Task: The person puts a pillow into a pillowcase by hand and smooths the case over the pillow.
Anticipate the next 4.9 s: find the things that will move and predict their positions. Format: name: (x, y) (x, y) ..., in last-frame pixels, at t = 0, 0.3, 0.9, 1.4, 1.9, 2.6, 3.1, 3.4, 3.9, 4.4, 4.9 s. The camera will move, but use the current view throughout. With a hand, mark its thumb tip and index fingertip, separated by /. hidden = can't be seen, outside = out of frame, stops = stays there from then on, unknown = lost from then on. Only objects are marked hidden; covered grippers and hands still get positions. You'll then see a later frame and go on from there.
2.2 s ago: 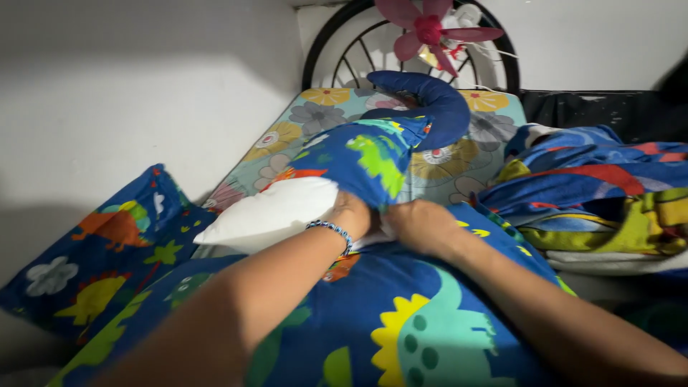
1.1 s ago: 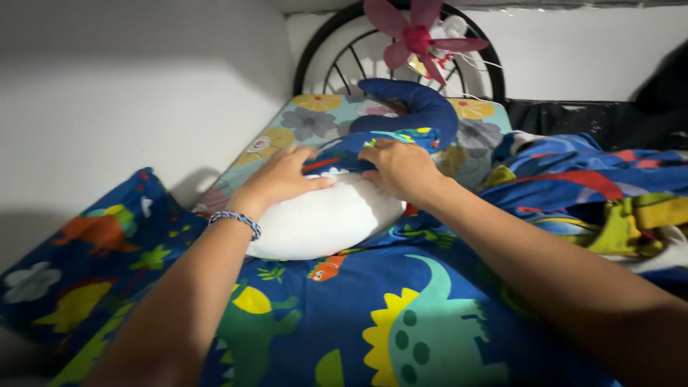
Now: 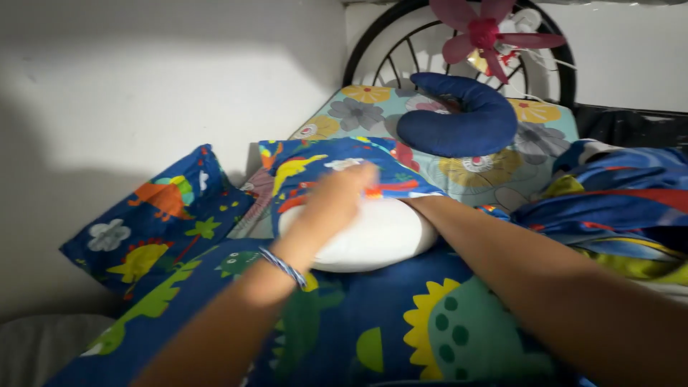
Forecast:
white pillow: (365, 231) (342, 231) (375, 197) (380, 153) (356, 199) (369, 192) (350, 201) (362, 179) (424, 211) (409, 202) (411, 184)
blue dinosaur-print pillowcase: (339, 172) (334, 173) (263, 189) (339, 137) (401, 170) (404, 193) (398, 169) (419, 205) (364, 212) (367, 223) (375, 228)
left hand: (352, 189)/(363, 177) (273, 203)/(268, 197) (310, 194)/(311, 186) (298, 206)/(292, 188) (277, 238)/(292, 225) (345, 249)/(348, 243) (361, 234)/(362, 231) (368, 234)/(366, 231) (369, 157)/(352, 172) (351, 184)/(344, 189) (409, 219)/(384, 224)
right hand: (369, 183)/(367, 172) (376, 199)/(376, 192) (321, 190)/(319, 176) (363, 103)/(387, 85) (374, 236)/(349, 167) (415, 209)/(386, 155) (385, 242)/(367, 179) (360, 195)/(341, 146) (383, 214)/(371, 211) (424, 211)/(398, 178) (432, 201)/(427, 187)

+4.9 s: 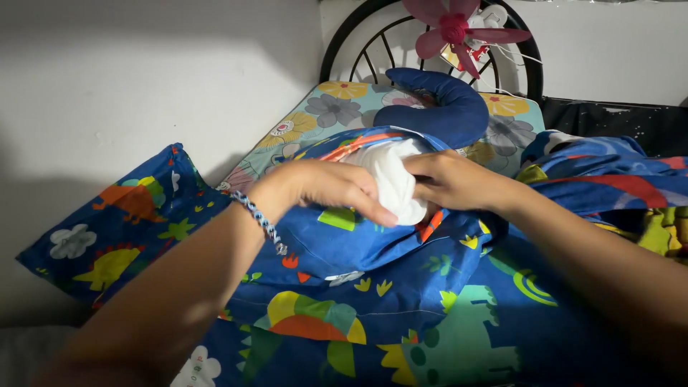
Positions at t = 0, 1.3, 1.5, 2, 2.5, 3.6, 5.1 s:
white pillow: (389, 181) (441, 168) (434, 190) (441, 196) hidden (407, 155) hidden
blue dinosaur-print pillowcase: (355, 226) (371, 223) (374, 229) (374, 234) (371, 222) (368, 228) (388, 238)
left hand: (388, 216)/(363, 221) (416, 170)/(434, 173) (414, 195)/(431, 200) (422, 215)/(421, 207) (414, 167)/(427, 166) (371, 154)/(373, 162) (383, 157)/(373, 148)
right hand: (411, 196)/(406, 183) (447, 219)/(413, 195) (426, 233)/(407, 223) (437, 229)/(445, 222) (438, 126)/(431, 142) (454, 177)/(453, 166) (459, 168)/(454, 155)

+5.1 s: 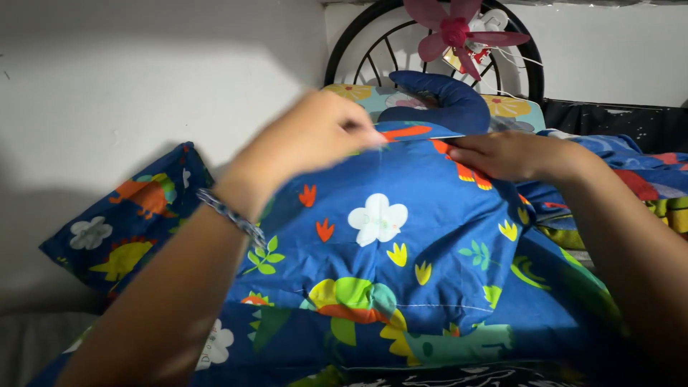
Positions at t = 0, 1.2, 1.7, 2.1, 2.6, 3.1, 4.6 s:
blue dinosaur-print pillowcase: (382, 220) (364, 196) (359, 202) (365, 211) (368, 182) (389, 206) (386, 202)
left hand: (374, 143)/(366, 136) (339, 173)/(321, 166) (293, 137)/(305, 156) (308, 181)/(307, 171) (312, 126)/(309, 124) (340, 183)/(332, 144) (315, 177)/(326, 158)
right hand: (446, 156)/(443, 146) (409, 132)/(410, 132) (465, 137)/(445, 125) (453, 178)/(469, 171) (458, 135)/(461, 133) (395, 171)/(387, 151) (393, 172)/(383, 169)

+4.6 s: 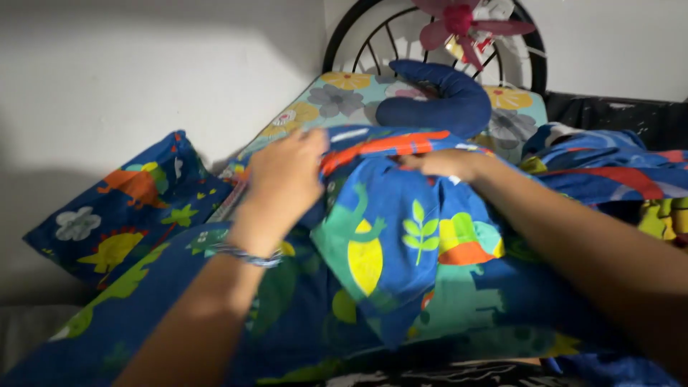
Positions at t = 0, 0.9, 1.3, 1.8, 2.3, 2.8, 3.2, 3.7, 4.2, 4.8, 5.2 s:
blue dinosaur-print pillowcase: (387, 199) (377, 199) (374, 198) (433, 88) (357, 119) (354, 159) (361, 157) (349, 166) (351, 169) (338, 162) (333, 162)
left hand: (315, 171)/(327, 152) (293, 198)/(313, 187) (283, 242)/(287, 177) (301, 152)/(255, 110) (231, 79)/(239, 95) (282, 139)/(276, 138) (257, 143)/(244, 144) (263, 98)/(230, 81) (305, 170)/(281, 155) (251, 157)/(228, 158) (250, 179)/(214, 182)
right hand: (394, 168)/(384, 164) (371, 162)/(364, 156) (446, 231)/(398, 149) (474, 116)/(485, 76) (445, 148)/(473, 143) (442, 151)/(440, 169) (481, 159)/(500, 160) (442, 87)/(459, 64) (402, 171)/(426, 153) (437, 159)/(460, 156) (432, 174)/(460, 160)

